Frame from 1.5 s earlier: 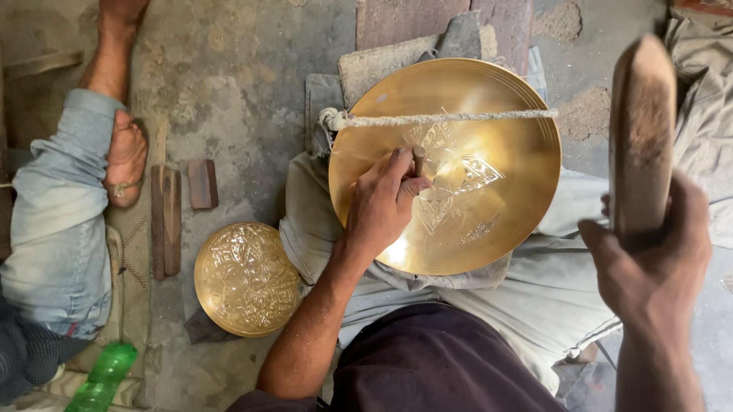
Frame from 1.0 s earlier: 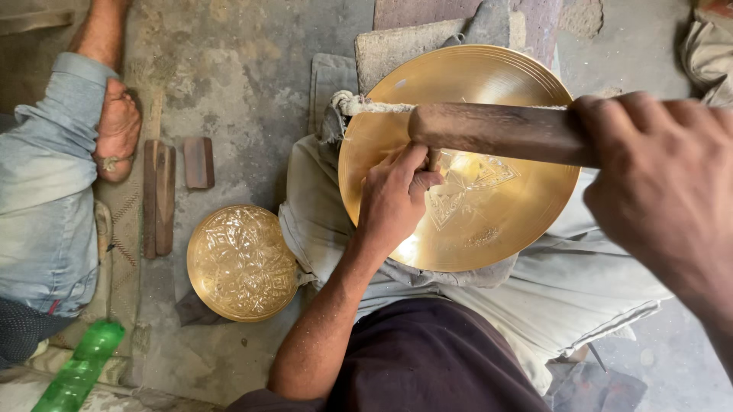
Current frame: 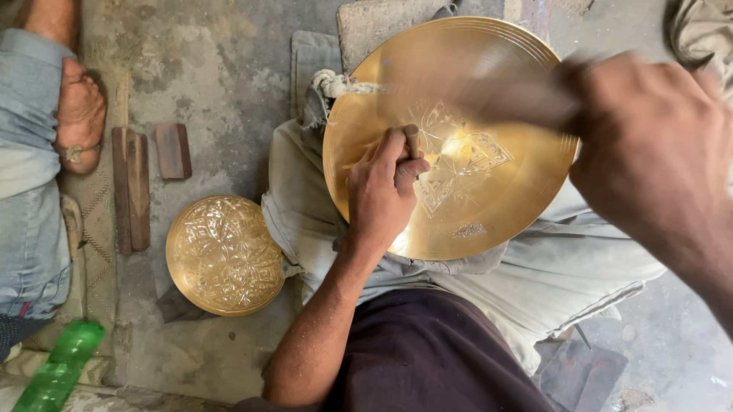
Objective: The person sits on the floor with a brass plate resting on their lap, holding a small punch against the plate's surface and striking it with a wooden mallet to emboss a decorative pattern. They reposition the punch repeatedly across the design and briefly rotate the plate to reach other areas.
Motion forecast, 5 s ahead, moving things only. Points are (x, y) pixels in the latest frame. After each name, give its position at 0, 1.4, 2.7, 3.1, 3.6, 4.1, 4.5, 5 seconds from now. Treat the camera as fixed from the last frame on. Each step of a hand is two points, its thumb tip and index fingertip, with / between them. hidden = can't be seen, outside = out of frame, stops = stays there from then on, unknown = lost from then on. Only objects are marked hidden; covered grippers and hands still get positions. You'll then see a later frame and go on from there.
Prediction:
wooden bar mallet: (527, 94) (519, 108) (511, 122) (523, 79) (503, 121) (512, 134) (566, 90) (527, 139)
small engraving punch: (412, 142) (406, 164) (403, 182) (401, 181) (406, 189) (412, 197) (412, 193) (415, 204)
left hand: (422, 154)/(413, 137) (421, 169)/(406, 172) (424, 182)/(410, 180) (423, 187)/(408, 181) (425, 190)/(412, 189) (431, 195)/(416, 194) (432, 201)/(417, 191) (436, 208)/(422, 196)
right hand: (591, 106)/(594, 56) (601, 117)/(558, 80) (564, 117)/(533, 83) (567, 105)/(535, 65) (540, 118)/(527, 87) (565, 125)/(530, 94) (586, 135)/(545, 108) (592, 157)/(555, 115)

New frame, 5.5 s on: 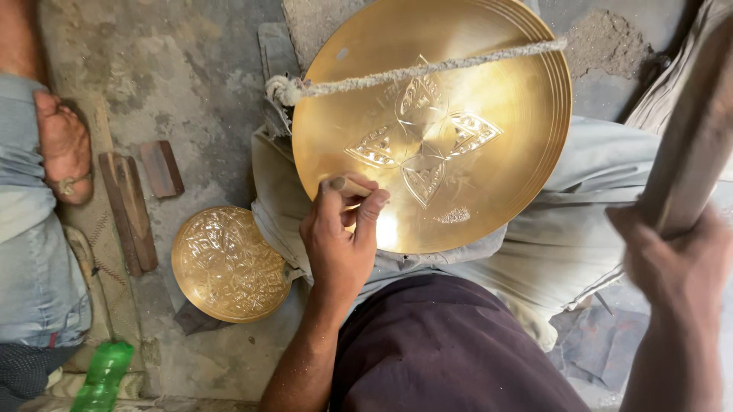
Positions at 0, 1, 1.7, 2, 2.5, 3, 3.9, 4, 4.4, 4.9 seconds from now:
wooden bar mallet: (693, 143) (563, 137) (597, 90) (545, 124) (535, 128) (531, 133) (542, 114) (591, 94) (517, 138) (593, 106)
small engraving punch: (357, 189) (454, 145) (458, 130) (457, 138) (450, 139) (448, 141) (438, 148) (437, 149) (434, 155) (362, 155)
left hand: (384, 191)/(366, 190) (448, 149)/(465, 130) (450, 148)/(455, 124) (451, 150)/(463, 124) (447, 155)/(453, 127) (443, 153)/(445, 133) (448, 168)/(436, 148) (447, 166)/(437, 148) (444, 166)/(434, 149) (386, 157)/(372, 158)
right hand: (617, 213)/(642, 208) (601, 154)/(621, 146) (594, 132)/(638, 112) (586, 143)/(600, 130) (583, 151)/(588, 127) (578, 148)/(586, 134) (580, 144)/(600, 111) (566, 142)/(606, 127) (555, 147)/(573, 137) (548, 170)/(599, 152)

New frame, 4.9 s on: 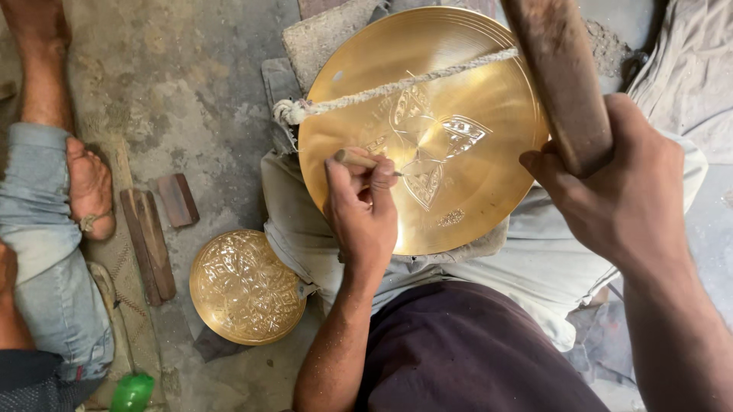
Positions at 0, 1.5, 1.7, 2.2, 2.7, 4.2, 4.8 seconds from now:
wooden bar mallet: (569, 97) (446, 124) (446, 125) (391, 100) (417, 109) (593, 119) (515, 274)
small engraving punch: (364, 162) hidden hidden (384, 173) (390, 175) (297, 199) (282, 141)
left hand: (386, 162)/(373, 165) (407, 170)/(394, 167) (407, 171)/(395, 168) (410, 173)/(393, 166) (413, 176)/(396, 164) (321, 197)/(297, 192) (308, 137)/(300, 109)
right hand: (537, 160)/(582, 139) (495, 105)/(490, 95) (497, 110)/(497, 99) (503, 104)/(481, 73) (525, 103)/(504, 83) (592, 178)/(622, 150) (513, 235)/(522, 215)

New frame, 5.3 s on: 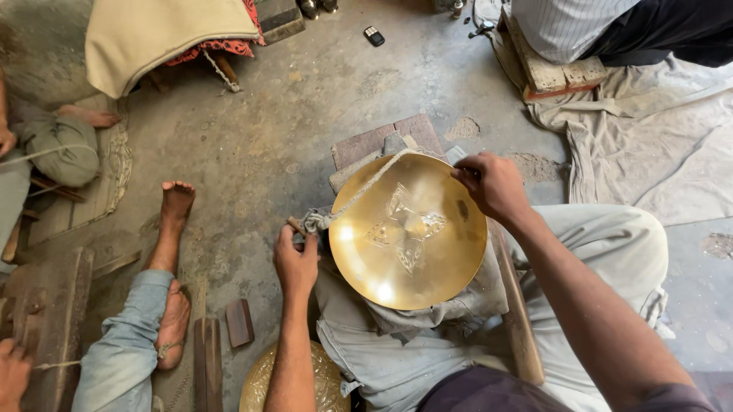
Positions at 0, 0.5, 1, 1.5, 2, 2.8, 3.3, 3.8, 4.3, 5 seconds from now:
large brass plate with four-petal design: (408, 231) (408, 225) (414, 221) (408, 209) stops
wooden bar mallet: (514, 303) (514, 303) (514, 303) (514, 303) (524, 256) (421, 165) (426, 149) (447, 152) (446, 163) (460, 193)
small engraving punch: (299, 227) (334, 147) (375, 136) (341, 157) (407, 220) (407, 221) (409, 221) (414, 218) (422, 219) (432, 225)
left hand: (315, 223)/(303, 217) (342, 145)/(334, 141) (381, 129)/(372, 135) (353, 158)/(354, 155) (419, 225)/(408, 215) (418, 227)/(409, 227) (422, 226)/(411, 226) (428, 226)/(414, 224) (428, 230)/(418, 216) (429, 235)/(428, 219)
right hand: (439, 163)/(446, 156) (470, 192)/(471, 198) (474, 201)/(478, 209) (498, 242)/(501, 242) (521, 270)/(532, 256) (475, 171)/(460, 155) (474, 166)/(461, 148) (480, 173)/(465, 151) (487, 179)/(477, 161) (520, 207)/(493, 189)

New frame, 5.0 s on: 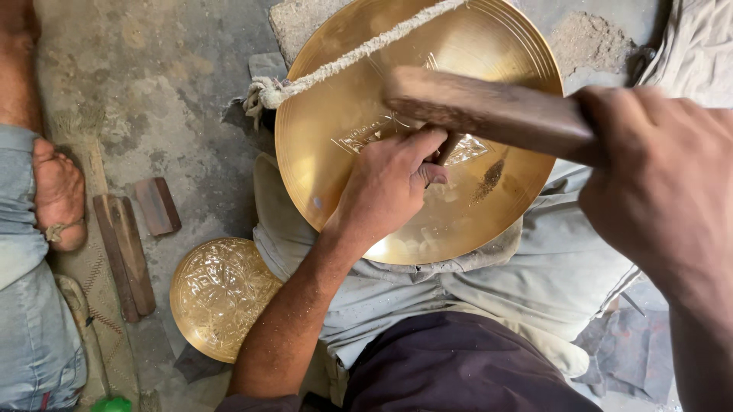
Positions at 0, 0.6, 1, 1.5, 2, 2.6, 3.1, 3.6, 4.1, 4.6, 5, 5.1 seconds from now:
wooden bar mallet: (538, 121) (549, 147) (674, 142) (576, 171) (552, 186) (562, 191) (537, 197) (630, 189) (639, 205) (594, 213) (566, 220) (540, 227)
small engraving punch: (448, 148) (449, 156) (452, 159) (447, 164) (444, 171) (442, 173) (436, 183) (440, 179) (439, 186) (437, 191) (437, 197) (409, 196)
left hand: (436, 162)/(444, 136) (439, 171)/(449, 148) (445, 180)/(447, 152) (435, 183)/(443, 158) (426, 181)/(443, 162) (432, 191)/(440, 168) (424, 191)/(444, 167) (425, 197)/(438, 173) (420, 199)/(440, 174) (415, 202)/(443, 178) (416, 206)/(435, 185) (412, 206)/(411, 191)
right hand: (617, 155)/(590, 110) (601, 181)/(604, 147) (597, 190)/(615, 163) (602, 207)/(613, 168) (595, 224)/(590, 188) (596, 226)/(595, 191) (584, 241)/(587, 207) (586, 235)/(603, 206) (570, 235)/(600, 206) (568, 249)/(612, 216) (565, 256)/(581, 218) (582, 257)/(579, 221)

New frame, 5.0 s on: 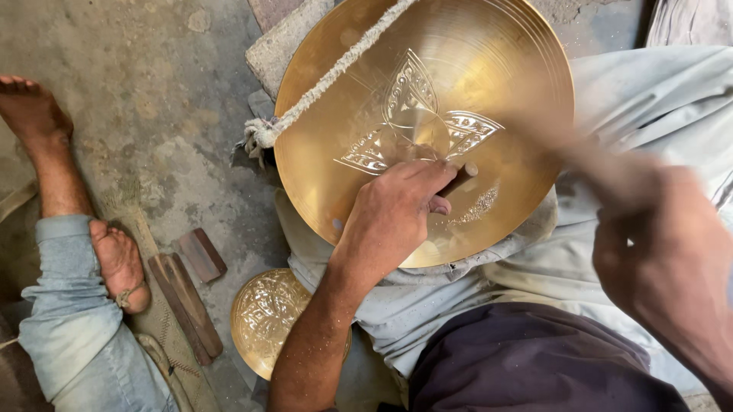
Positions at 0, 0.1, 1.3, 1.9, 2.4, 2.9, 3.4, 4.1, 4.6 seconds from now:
wooden bar mallet: (607, 172) (579, 187) (482, 73) (466, 62) (447, 78) (439, 14) (403, 12) (444, 104) (391, 67)
small engraving punch: (456, 182) (425, 189) (393, 121) (390, 122) (383, 133) (378, 128) (372, 141) (384, 167) (376, 161)
left hand: (437, 197)/(450, 170) (432, 198)/(426, 184) (392, 134)/(391, 111) (396, 131)/(379, 114) (389, 138)/(376, 116) (383, 149)/(368, 129) (387, 148)/(369, 141) (390, 157)/(382, 161) (392, 161)/(383, 169)
right hand: (616, 212)/(625, 165) (638, 208)/(623, 169) (538, 101)/(555, 49) (528, 84)/(516, 22) (521, 48)/(527, 33) (483, 75)/outside (455, 53)/outside (526, 49)/(524, 43) (499, 66)/(488, 18)

